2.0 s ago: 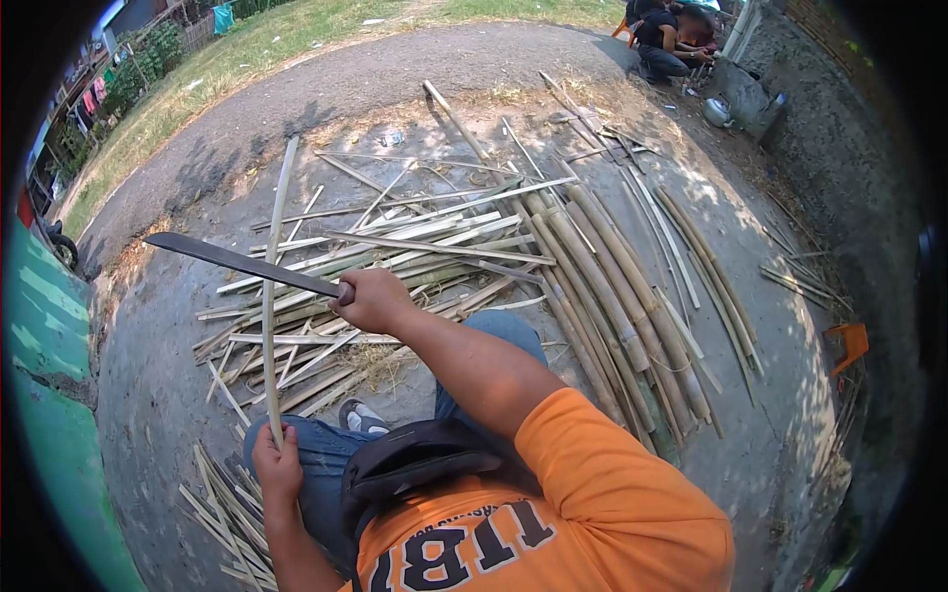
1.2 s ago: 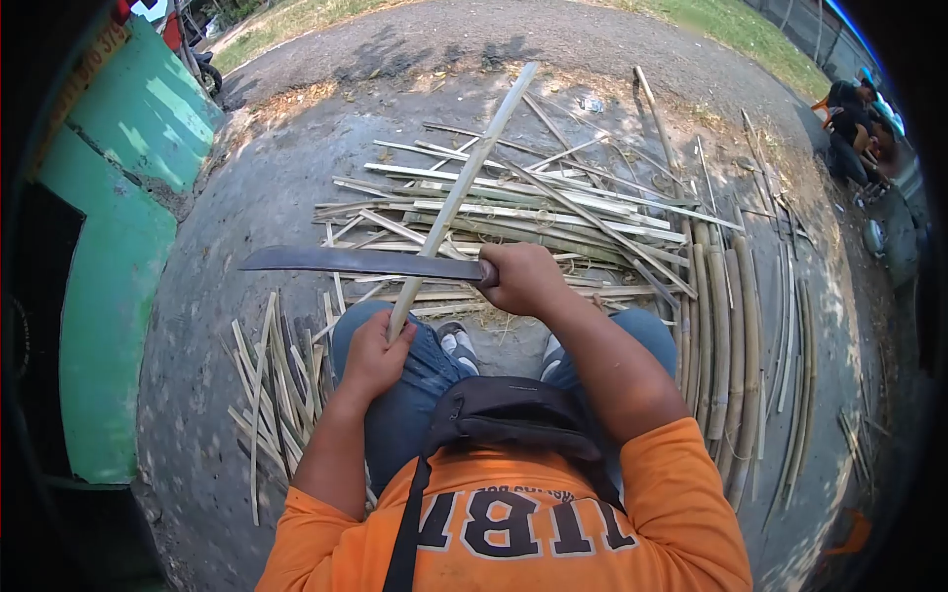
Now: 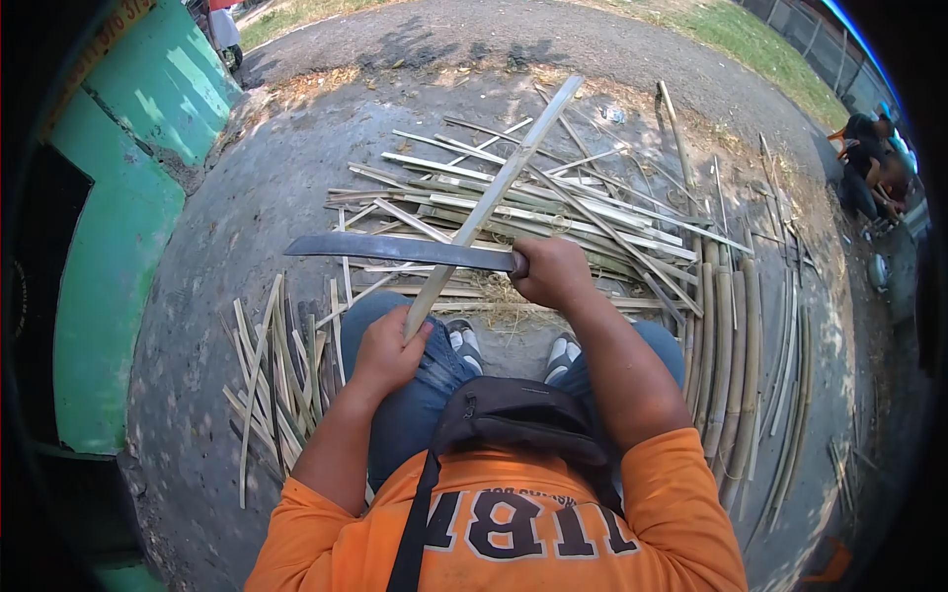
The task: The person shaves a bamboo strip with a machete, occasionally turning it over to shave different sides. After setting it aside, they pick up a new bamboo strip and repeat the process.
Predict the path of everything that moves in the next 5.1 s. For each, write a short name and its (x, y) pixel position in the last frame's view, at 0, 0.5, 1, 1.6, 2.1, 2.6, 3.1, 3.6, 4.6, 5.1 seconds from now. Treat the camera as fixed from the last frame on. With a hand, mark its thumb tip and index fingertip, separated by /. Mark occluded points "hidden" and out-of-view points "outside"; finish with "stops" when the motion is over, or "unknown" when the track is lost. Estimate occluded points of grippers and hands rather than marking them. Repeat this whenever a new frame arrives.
machete with a dark handle: (418, 250) (413, 251) (415, 257) (405, 264) (412, 249) (420, 238) (445, 193) (439, 202) (424, 247) (420, 255)
right hand: (517, 263)/(522, 259) (516, 266)/(519, 258) (515, 266)/(519, 260) (507, 268)/(511, 262) (516, 262)/(520, 259) (518, 261)/(522, 256) (529, 244)/(533, 242) (530, 242)/(535, 241) (527, 259)/(531, 253) (523, 253)/(527, 250)

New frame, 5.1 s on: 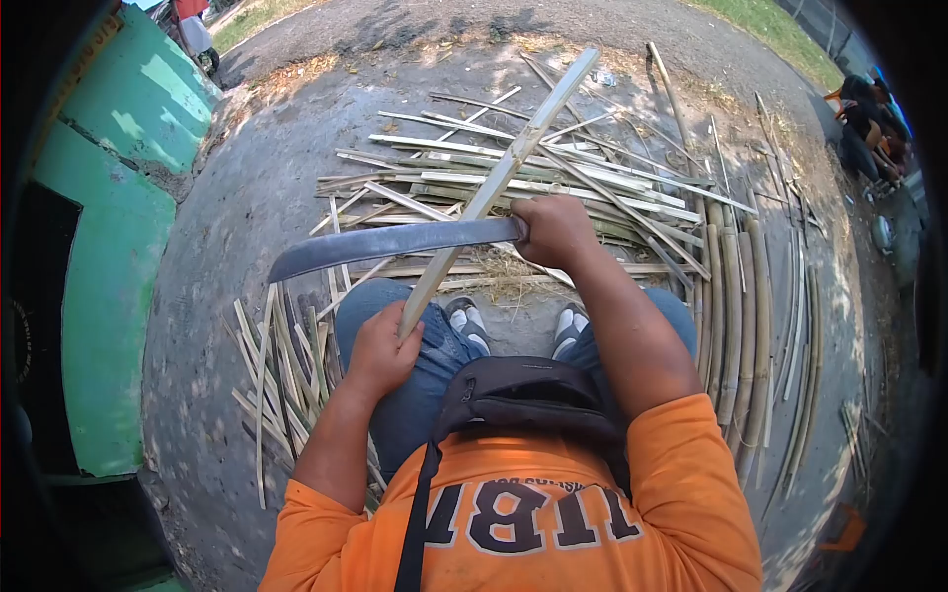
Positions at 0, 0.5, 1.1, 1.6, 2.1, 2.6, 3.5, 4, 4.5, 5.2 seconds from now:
machete with a dark handle: (410, 237) (417, 217) (432, 197) (428, 201) (445, 156) (472, 117) (548, 88) (596, 47) (638, 101) (570, 64)
long pale bamboo strip: (476, 210) (483, 204) (482, 206) (484, 205) (492, 208) (490, 206) (501, 208) (531, 162) (556, 173) (513, 159)
left hand: (419, 323)/(412, 314) (421, 323)/(415, 313) (421, 323)/(415, 313) (422, 324)/(416, 310) (425, 328)/(418, 317) (421, 328)/(417, 317) (420, 333)/(416, 321) (427, 338)/(420, 331) (437, 351)/(428, 303) (460, 283)/(439, 287)
right hand: (519, 225)/(524, 221) (531, 220)/(536, 215) (541, 208)/(546, 206) (542, 208)/(548, 205) (550, 203)/(554, 199) (561, 187)/(565, 186) (594, 172)/(595, 174) (563, 164)/(555, 166) (582, 173)/(560, 176) (557, 183)/(554, 188)

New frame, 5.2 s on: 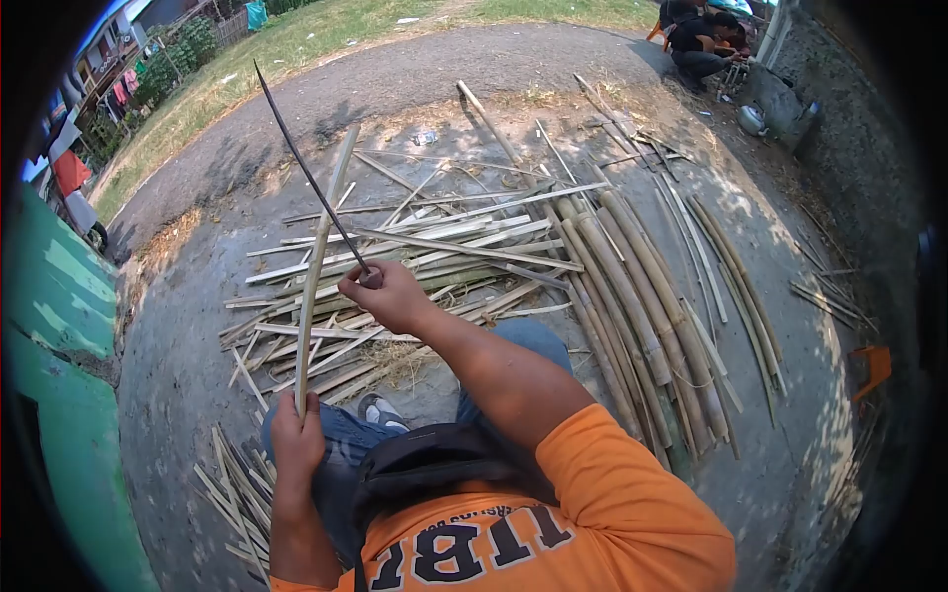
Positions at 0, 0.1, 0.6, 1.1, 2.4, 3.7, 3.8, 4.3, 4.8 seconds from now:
machete with a dark handle: (313, 185) (295, 211) (269, 344) (271, 305) (298, 260) (284, 329) (289, 314) (289, 313) (282, 317)
long pale bamboo strip: (313, 278) (299, 290) (284, 317) (298, 322) (299, 318) (308, 326) stops
left hand: (312, 391)/(305, 400) (305, 395)/(300, 403) (308, 402)/(296, 417) (315, 408)/(299, 423) (311, 410)/(300, 422) stops
right hand: (338, 286)/(347, 288) (345, 291)/(364, 288) (347, 324)/(349, 320) (342, 311)/(356, 301) (371, 274)/(386, 265) (361, 298)/(366, 295) (370, 286)/(377, 286) (370, 286)/(376, 286) (363, 289)/(370, 289)

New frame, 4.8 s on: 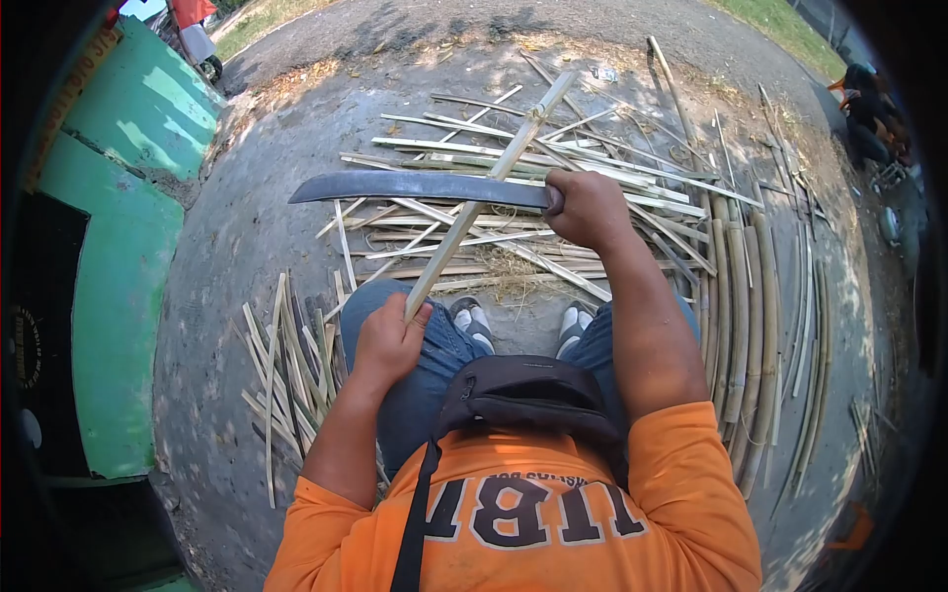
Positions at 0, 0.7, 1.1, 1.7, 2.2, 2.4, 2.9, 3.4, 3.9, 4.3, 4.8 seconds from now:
machete with a dark handle: (441, 186) (475, 132) (443, 168) (456, 162) (422, 199) (423, 198) (438, 177) (452, 160) (460, 151) (432, 194) (438, 175)
long pale bamboo strip: (474, 207) (472, 210) (478, 205) (484, 212) (441, 223) (437, 224) (447, 216) (453, 218) stops
left hand: (429, 305)/(409, 314) (428, 308)/(407, 316) (430, 306)/(410, 315) (433, 310)/(411, 317) (404, 340)/(392, 338) (401, 336)/(390, 335) (411, 337)/(390, 349) stops
right hand: (553, 196)/(558, 198) (571, 182)/(574, 182) (554, 195)/(558, 194) (562, 191)/(566, 191) (542, 208)/(545, 204) (533, 210)/(539, 206) (551, 199)/(558, 197) (563, 196)/(567, 192) (572, 183)/(575, 181) (553, 203)/(558, 201) (554, 203)/(558, 200)

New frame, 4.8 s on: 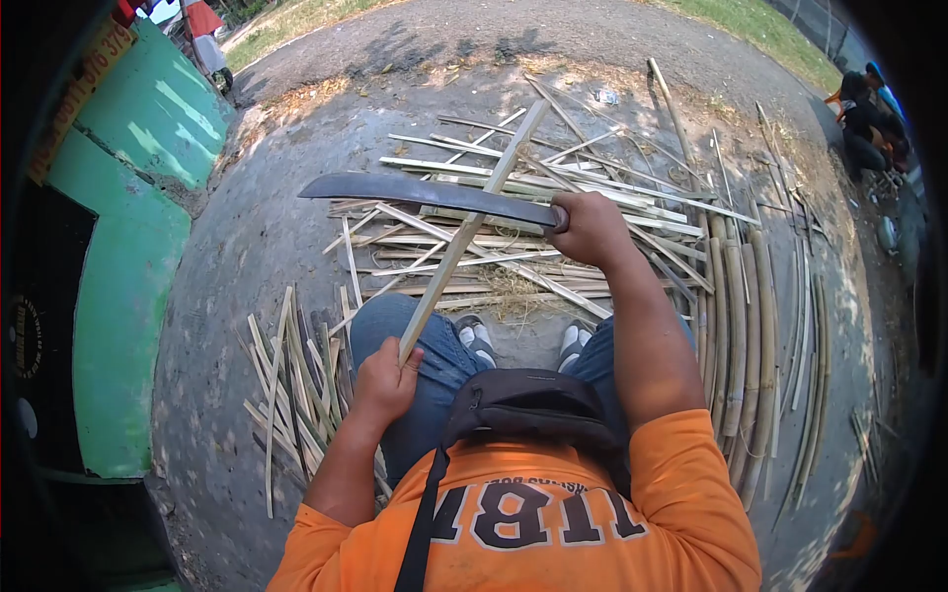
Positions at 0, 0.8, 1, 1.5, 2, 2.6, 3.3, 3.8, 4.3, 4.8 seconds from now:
machete with a dark handle: (447, 195) (503, 135) (483, 152) (496, 131) (509, 121) (597, 92) (673, 124) (661, 133) stops
long pale bamboo strip: (459, 243) (468, 251) (469, 246) (463, 245) (464, 247) (473, 243) (499, 258) (506, 277) (506, 284) (498, 298)
left hand: (421, 349)/(401, 359) (423, 352)/(401, 359) (424, 350)/(404, 358) (423, 350)/(404, 356) (422, 351)/(402, 357) (423, 352)/(404, 357) (432, 360)/(412, 358) (442, 366)/(416, 356) (395, 402)/(356, 367) (377, 457)/(370, 425)
right hand: (555, 223)/(560, 220) (586, 199)/(590, 200) (576, 202)/(581, 200) (578, 197)/(580, 200) (583, 196)/(587, 194) (598, 179)/(605, 187) (616, 156)/(604, 161) (611, 161)/(620, 183) (615, 162)/(624, 185) (622, 163)/(624, 187)

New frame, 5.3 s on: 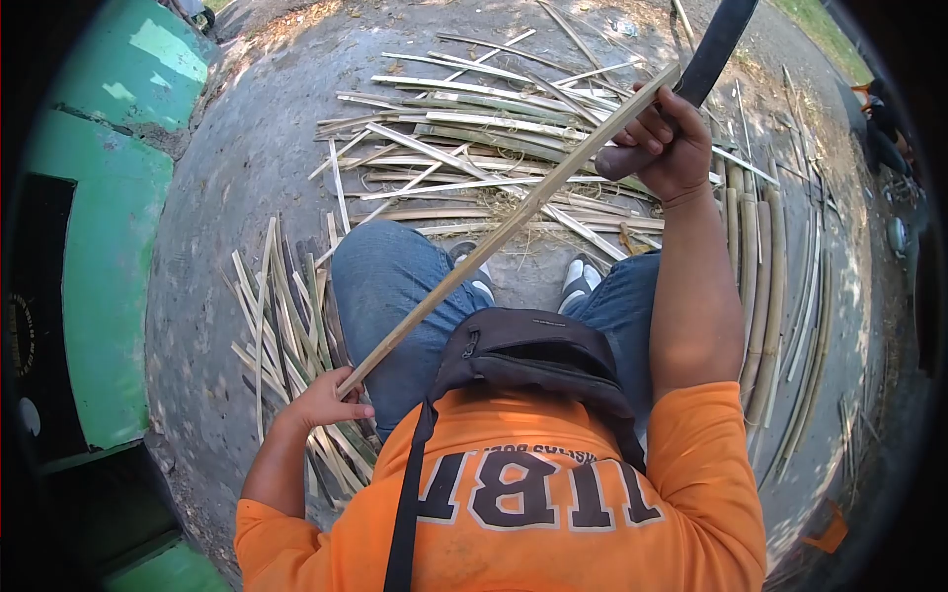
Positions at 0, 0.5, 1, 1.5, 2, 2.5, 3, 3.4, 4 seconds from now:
machete with a dark handle: (705, 62) (708, 51) (368, 193) (357, 212) (354, 225) (363, 233) (366, 228) (374, 194) (378, 191)
long pale bamboo strip: (504, 231) (452, 179) (430, 146) (450, 167) (443, 161) (447, 172) (441, 177) (436, 170) (439, 169)
left hand: (374, 413)/(358, 393) (379, 382)/(350, 389) (414, 307)/(385, 320) (428, 310)/(387, 316) (436, 304)/(400, 310) (458, 305)/(422, 300) (445, 291)/(418, 290) (435, 290)/(416, 287) (433, 291)/(417, 288)
right hand: (666, 86)/(649, 93) (657, 81)/(653, 96) (513, 198)/(517, 186) (498, 215)/(500, 201) (492, 213)/(496, 200) (495, 212)/(498, 201) (492, 211)/(494, 199) (500, 195)/(505, 186) (504, 194)/(505, 187)

